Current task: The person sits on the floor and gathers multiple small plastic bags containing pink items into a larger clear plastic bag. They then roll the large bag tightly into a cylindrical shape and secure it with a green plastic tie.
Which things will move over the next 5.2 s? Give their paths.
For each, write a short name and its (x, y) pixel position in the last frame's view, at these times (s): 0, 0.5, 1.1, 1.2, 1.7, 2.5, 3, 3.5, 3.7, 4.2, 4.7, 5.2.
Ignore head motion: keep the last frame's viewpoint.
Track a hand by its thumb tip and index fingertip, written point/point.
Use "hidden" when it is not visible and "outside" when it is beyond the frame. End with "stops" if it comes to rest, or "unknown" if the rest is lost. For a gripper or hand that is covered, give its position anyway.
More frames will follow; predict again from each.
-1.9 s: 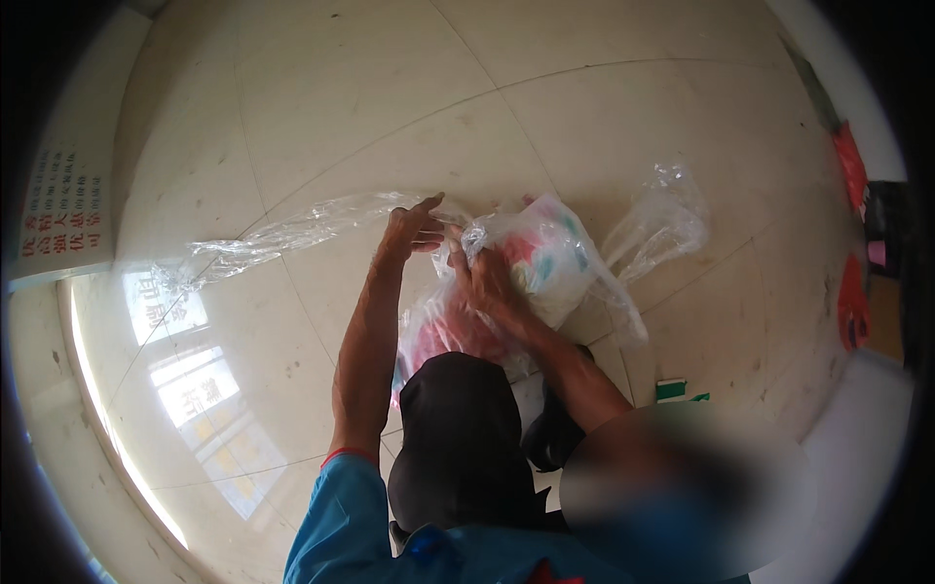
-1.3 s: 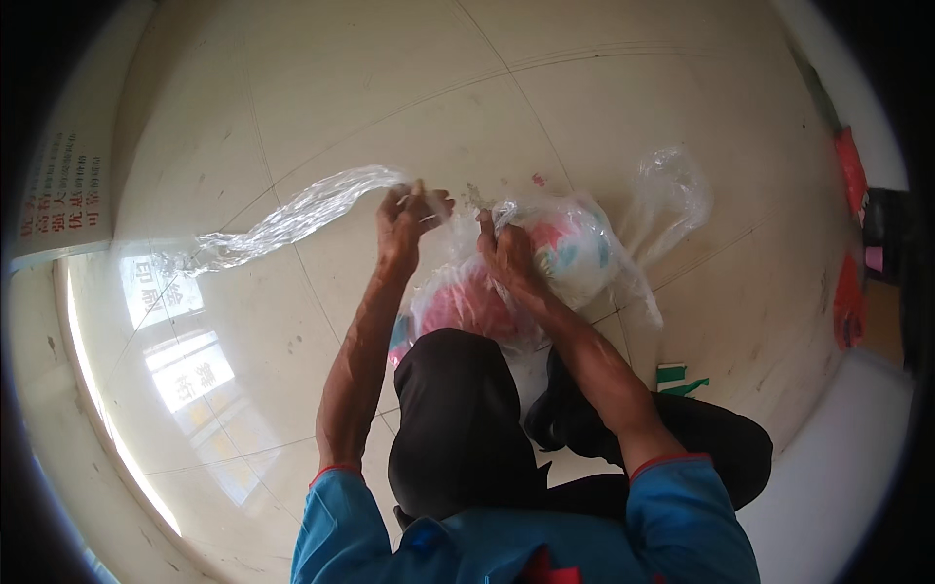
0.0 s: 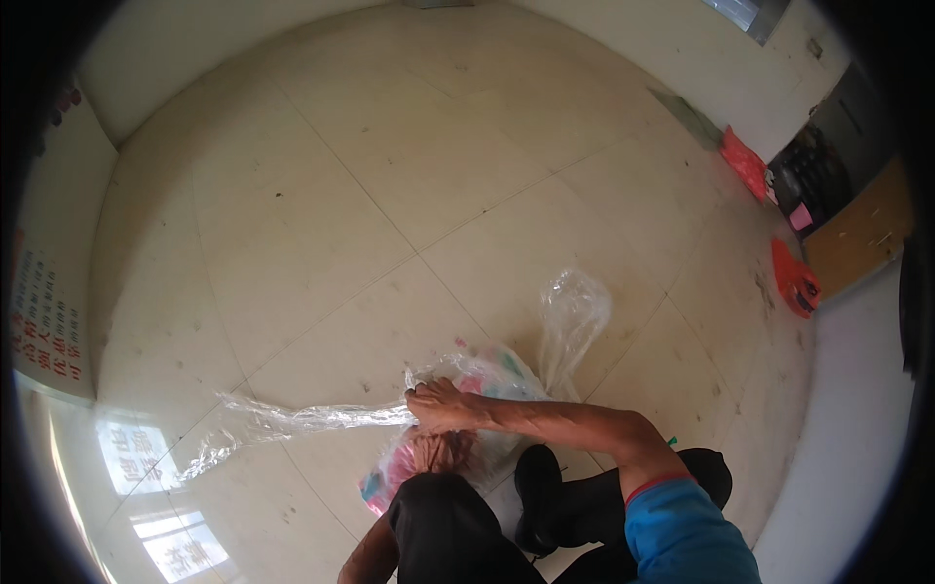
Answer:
long clear plastic film strip: (416, 406) (446, 379) (459, 380) (459, 381) (467, 351) (502, 358) (541, 393) (533, 390) (525, 382) (455, 357) (437, 423) (457, 421)
left hand: (455, 439)/(428, 409) (453, 446)/(437, 417) (447, 413)/(442, 408) (443, 412)/(437, 409) (442, 411)/(437, 400) (440, 408)/(434, 396) (432, 411)/(426, 399) (432, 411)/(427, 399) (443, 410)/(437, 397) (434, 411)/(429, 398) (429, 405)/(406, 392) (419, 404)/(424, 397)
right hand: (405, 423)/(419, 401) (453, 379)/(458, 381) (542, 409)/(538, 400) (557, 405)/(548, 391) (546, 326)/(532, 310) (560, 307)/(575, 315) (712, 344)/(702, 343) (593, 417)/(592, 400) (567, 418)/(580, 378) (554, 249)/(563, 256) (474, 429)/(493, 439) (522, 405)/(504, 443)

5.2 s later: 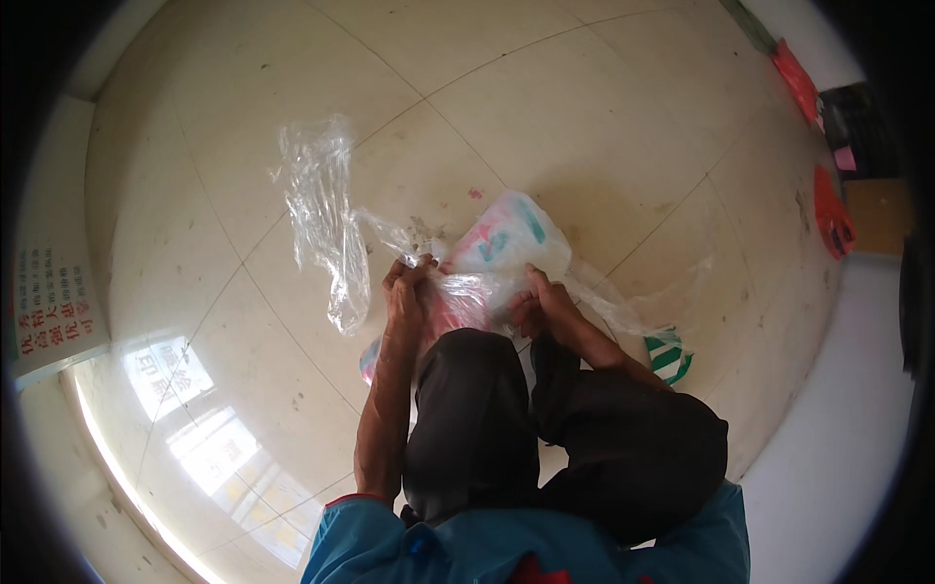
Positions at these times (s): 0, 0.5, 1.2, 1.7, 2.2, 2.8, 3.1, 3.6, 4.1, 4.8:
rolled pink floral bundle in clear plastic bag: (475, 285) (475, 285) (475, 285) (470, 293) (503, 327) (501, 265) (510, 258) (500, 255) (516, 263) (514, 253)
long clear plastic film strip: (460, 280) (448, 281) (483, 309) (455, 318) (443, 221) (508, 223) (525, 229) (521, 220) (444, 251) (480, 232)
left hand: (419, 262)/(426, 254) (391, 242)/(405, 245) (382, 241)/(394, 252) (417, 266)/(404, 265) (465, 185)/(479, 202) (538, 285)/(524, 246) (553, 269)/(546, 252) (534, 259)/(523, 222) (527, 268)/(524, 244) (501, 219)/(493, 217)
right hand: (532, 266)/(511, 309) (492, 235)/(491, 274) (572, 276)/(581, 311) (529, 290)/(520, 304) (542, 222)/(533, 236) (538, 242)/(531, 250) (552, 254)/(552, 240) (602, 187)/(587, 182) (499, 199)/(515, 173) (599, 259)/(598, 267)

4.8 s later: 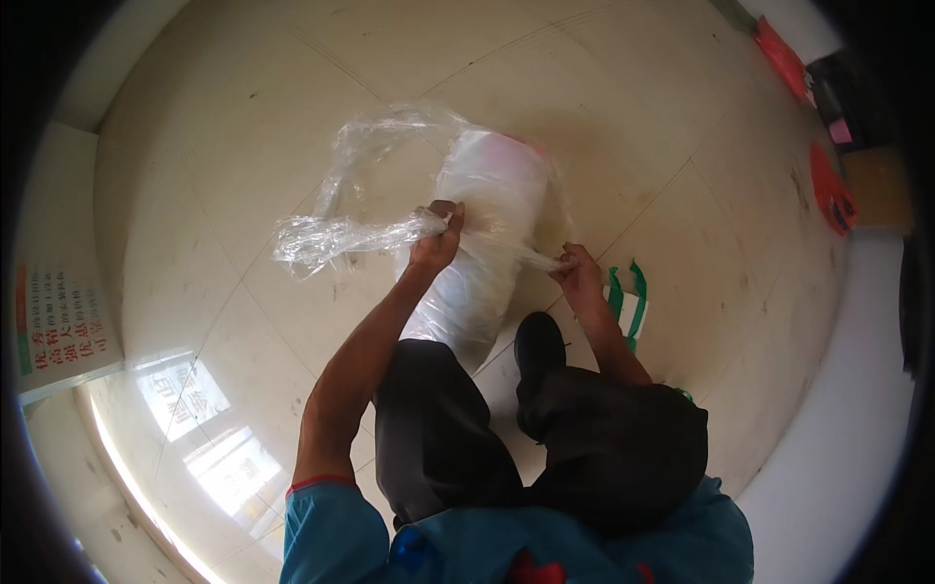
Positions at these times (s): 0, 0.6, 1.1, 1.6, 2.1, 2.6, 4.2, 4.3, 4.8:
rolled pink floral bundle in clear plastic bag: (475, 245) (463, 240) (469, 285) (458, 285) (458, 281) (460, 285) (436, 260) (485, 320) (534, 333)
long clear plastic film strip: (438, 226) (412, 238) (451, 192) (448, 196) (470, 186) (428, 265) (409, 145) (450, 170) (484, 211)
left hand: (457, 211)/(452, 211) (414, 207)/(426, 217) (485, 243)/(481, 240) (493, 247)/(489, 221) (502, 257)/(497, 255) (515, 260)/(512, 253) (390, 228)/(410, 225) (431, 187)/(437, 199) (494, 282)/(496, 262)
right hand: (567, 247)/(566, 255) (491, 270)/(490, 289) (517, 183)/(513, 195) (474, 239)/(466, 217) (504, 90)/(478, 94) (488, 166)/(500, 150) (496, 237)/(492, 246) (514, 195)/(508, 208) (515, 206)/(501, 211)

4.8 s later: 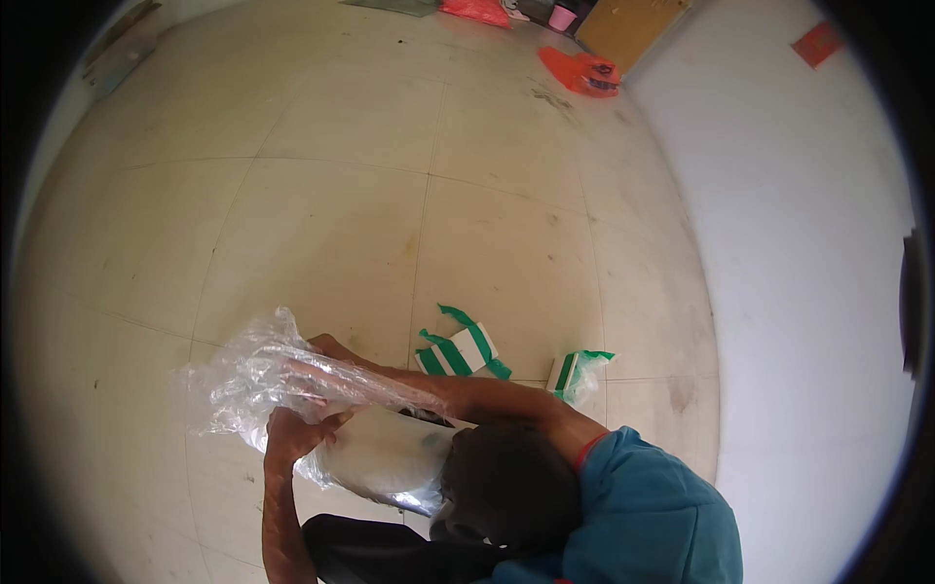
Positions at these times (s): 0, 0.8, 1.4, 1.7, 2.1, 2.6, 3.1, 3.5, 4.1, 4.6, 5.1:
rolled pink floral bundle in clear plastic bag: (373, 453) (337, 456) (328, 446) (324, 436) (326, 442) (311, 437) (313, 438) (317, 436) (310, 431) (357, 440) (371, 445)
long clear plastic film strip: (278, 383) (281, 385) (280, 358) (304, 364) (289, 374) (307, 432) (312, 423) (320, 436) (316, 430) (269, 369) (276, 336)
left hand: (333, 424)/(323, 406) (329, 418)/(323, 417) (301, 398)/(310, 394) (290, 435)/(303, 396) (277, 400)/(283, 393) (246, 496)/(264, 503) (257, 491)/(271, 490) (254, 494)/(268, 489) (270, 472)/(265, 464) (252, 386)/(277, 412) (256, 388)/(279, 396)
right hand: (286, 369)/(285, 376) (229, 362)/(201, 328) (310, 328)/(310, 329) (334, 337)/(330, 341) (308, 338)/(303, 350) (325, 377)/(324, 383) (287, 368)/(307, 355) (335, 363)/(347, 354) (340, 388)/(345, 393) (334, 401)/(320, 381) (304, 373)/(297, 362)

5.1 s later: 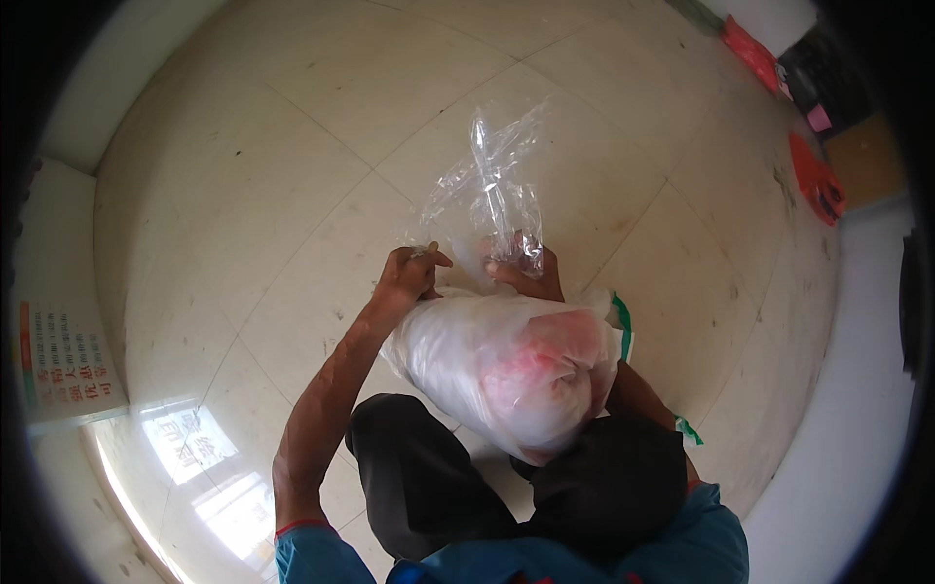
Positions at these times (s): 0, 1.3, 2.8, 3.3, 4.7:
rolled pink floral bundle in clear plastic bag: (500, 365) (501, 355) (512, 336) (500, 333) (503, 327)
long clear plastic film strip: (489, 219) (434, 231) (455, 241) (487, 262) (462, 273)
left hand: (436, 248)/(447, 269) (468, 271)/(487, 260) (464, 278)/(459, 259) (465, 285)/(455, 262) (460, 287)/(452, 274)
right hand: (495, 266)/(494, 253) (451, 231)/(451, 231) (495, 275)/(493, 274) (478, 280)/(476, 278) (462, 249)/(462, 246)

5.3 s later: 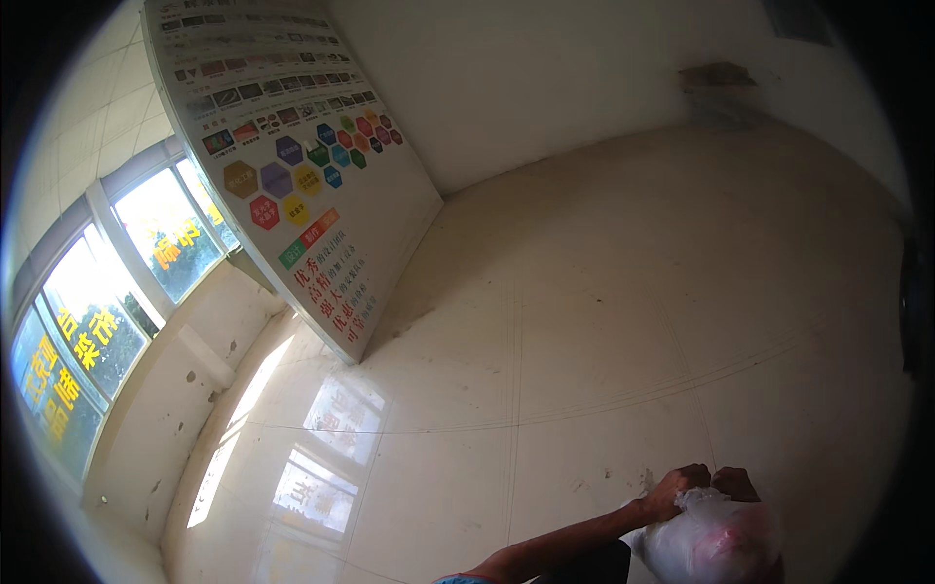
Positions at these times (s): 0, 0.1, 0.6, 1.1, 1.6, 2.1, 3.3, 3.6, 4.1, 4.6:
rolled pink floral bundle in clear plastic bag: (704, 540) (716, 533) (710, 514) (704, 513) (709, 550) (709, 552) (708, 515) (706, 513) (724, 505) (715, 513)
long clear plastic film strip: (701, 496) (712, 489) (707, 475) (685, 498) (687, 519) (715, 476) (717, 537) (717, 527) (729, 498) (714, 489)
left hand: (703, 504)/(705, 490) (704, 501)/(708, 485) (693, 489)/(700, 470) (673, 524)/(682, 494) (674, 540)/(687, 509) (712, 460)/(723, 464) (692, 564)/(714, 554) (700, 532)/(708, 533) (710, 510)/(731, 474) (712, 499)/(717, 487)
right hand: (713, 483)/(714, 485) (715, 481)/(719, 481) (719, 482)/(726, 481) (716, 485)/(725, 483) (717, 495)/(729, 494) (738, 491)/(754, 491) (751, 493)/(753, 504) (751, 504)/(757, 505) (733, 512)/(742, 507) (720, 498)/(723, 492)

